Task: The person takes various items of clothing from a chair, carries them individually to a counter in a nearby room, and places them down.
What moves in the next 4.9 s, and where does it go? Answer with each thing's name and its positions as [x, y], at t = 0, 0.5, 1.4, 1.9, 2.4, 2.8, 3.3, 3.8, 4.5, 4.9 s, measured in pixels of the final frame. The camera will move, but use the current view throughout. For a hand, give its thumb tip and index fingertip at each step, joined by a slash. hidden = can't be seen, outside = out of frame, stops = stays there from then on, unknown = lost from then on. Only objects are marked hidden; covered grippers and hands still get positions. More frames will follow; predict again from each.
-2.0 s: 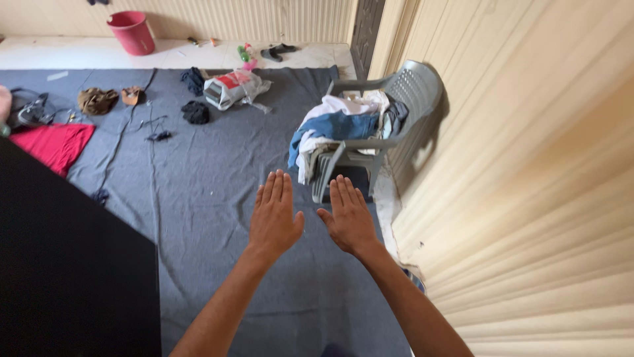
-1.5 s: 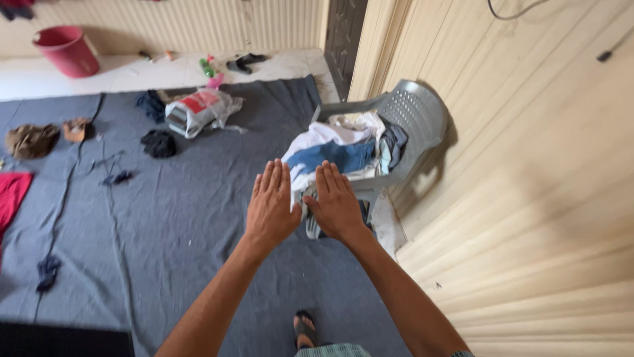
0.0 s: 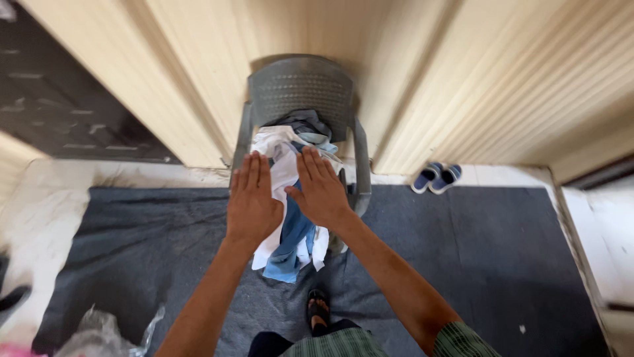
blue jeans and pale lavender garment bundle: [288, 213] [288, 213] [288, 213] [288, 213] [290, 190] [284, 193] [290, 198] [300, 210] [379, 246] [478, 255]
left hand: [270, 197]/[261, 156] [237, 182]/[237, 138] [266, 177]/[266, 149] [277, 192]/[280, 174] [293, 182]/[284, 178] [284, 199]/[282, 188] [291, 185]/[284, 185] [302, 197]/[298, 200] [387, 216]/[394, 221] [485, 223]/[490, 225]
right hand: [287, 189]/[300, 154] [259, 176]/[287, 149] [280, 180]/[295, 156] [285, 194]/[288, 180] [278, 200]/[286, 185] [290, 178]/[311, 171] [304, 197]/[305, 194] [306, 202]/[308, 196] [389, 237]/[399, 232] [492, 251]/[499, 250]

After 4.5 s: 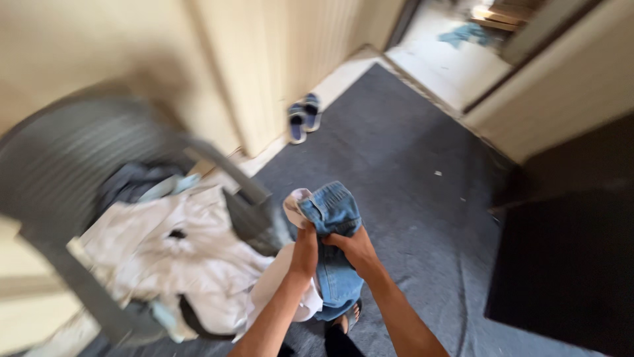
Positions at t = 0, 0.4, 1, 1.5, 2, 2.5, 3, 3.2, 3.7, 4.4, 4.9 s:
blue jeans and pale lavender garment bundle: [323, 248] [368, 188] [431, 76] [483, 4] outside outside outside outside outside outside outside
left hand: [306, 219]/[314, 212] [388, 154]/[389, 147] outside outside outside outside outside outside outside outside outside
right hand: [327, 240]/[329, 222] [415, 176]/[415, 166] [517, 3]/outside outside outside outside outside outside outside outside outside

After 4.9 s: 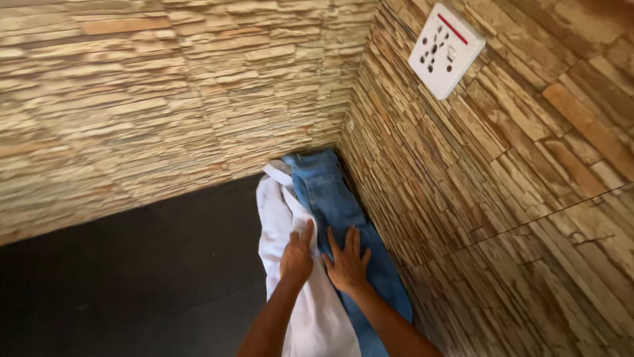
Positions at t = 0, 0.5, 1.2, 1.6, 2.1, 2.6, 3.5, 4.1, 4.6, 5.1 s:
left hand: [304, 253]/[309, 220] [314, 254]/[315, 229] [369, 307]/[376, 270] outside outside unknown
right hand: [322, 258]/[331, 230] [314, 267]/[329, 240] [380, 315]/[403, 291] outside outside unknown

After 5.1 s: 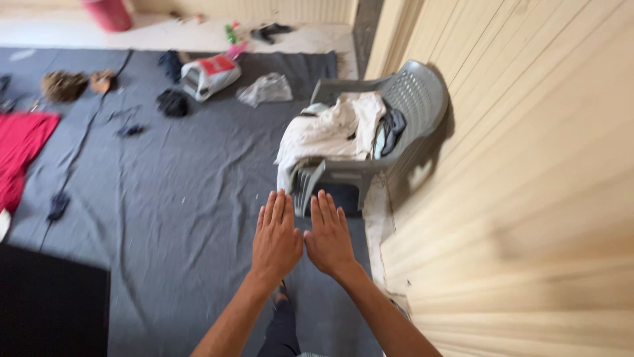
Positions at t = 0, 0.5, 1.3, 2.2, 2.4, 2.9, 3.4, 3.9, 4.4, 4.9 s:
cream white garment: [327, 131] [327, 131] [327, 131] [338, 131] [334, 131] [335, 120] [310, 108] [335, 87] [299, 144] [254, 258]
left hand: [296, 230]/[285, 195] [286, 116]/[292, 91] [322, 61]/[336, 50] [324, 118]/[333, 115] [324, 118]/[328, 117] [317, 106]/[319, 108] [302, 97]/[308, 104] [331, 59]/[347, 50] [315, 120]/[333, 130] [296, 254]/[326, 273]
right hand: [308, 233]/[316, 198] [301, 132]/[316, 108] [324, 69]/[340, 57] [320, 123]/[322, 125] [320, 118]/[325, 123] [328, 113]/[333, 125] [308, 90]/[315, 110] [327, 84]/[341, 87] [286, 106]/[298, 134] [233, 259]/[245, 274]

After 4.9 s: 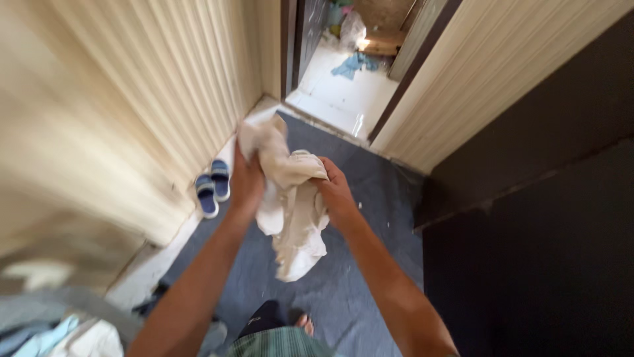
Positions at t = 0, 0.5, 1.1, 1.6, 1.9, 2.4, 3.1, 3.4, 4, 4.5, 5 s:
cream white garment: [292, 193] [334, 58] outside outside outside outside outside outside outside outside outside
left hand: [257, 148]/[243, 125] [340, 45]/[332, 27] outside outside outside outside outside outside outside outside outside
right hand: [308, 175]/[303, 161] [343, 45]/[342, 30] outside outside outside outside outside outside outside outside outside

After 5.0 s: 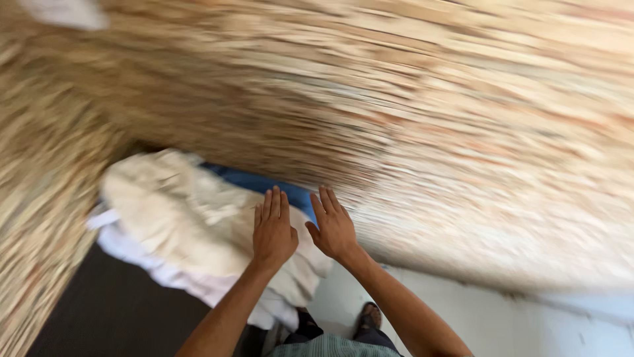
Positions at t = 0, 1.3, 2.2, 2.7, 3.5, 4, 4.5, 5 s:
left hand: [288, 226]/[282, 192] outside outside outside outside outside outside outside
right hand: [307, 223]/[314, 191] outside outside outside outside outside outside outside

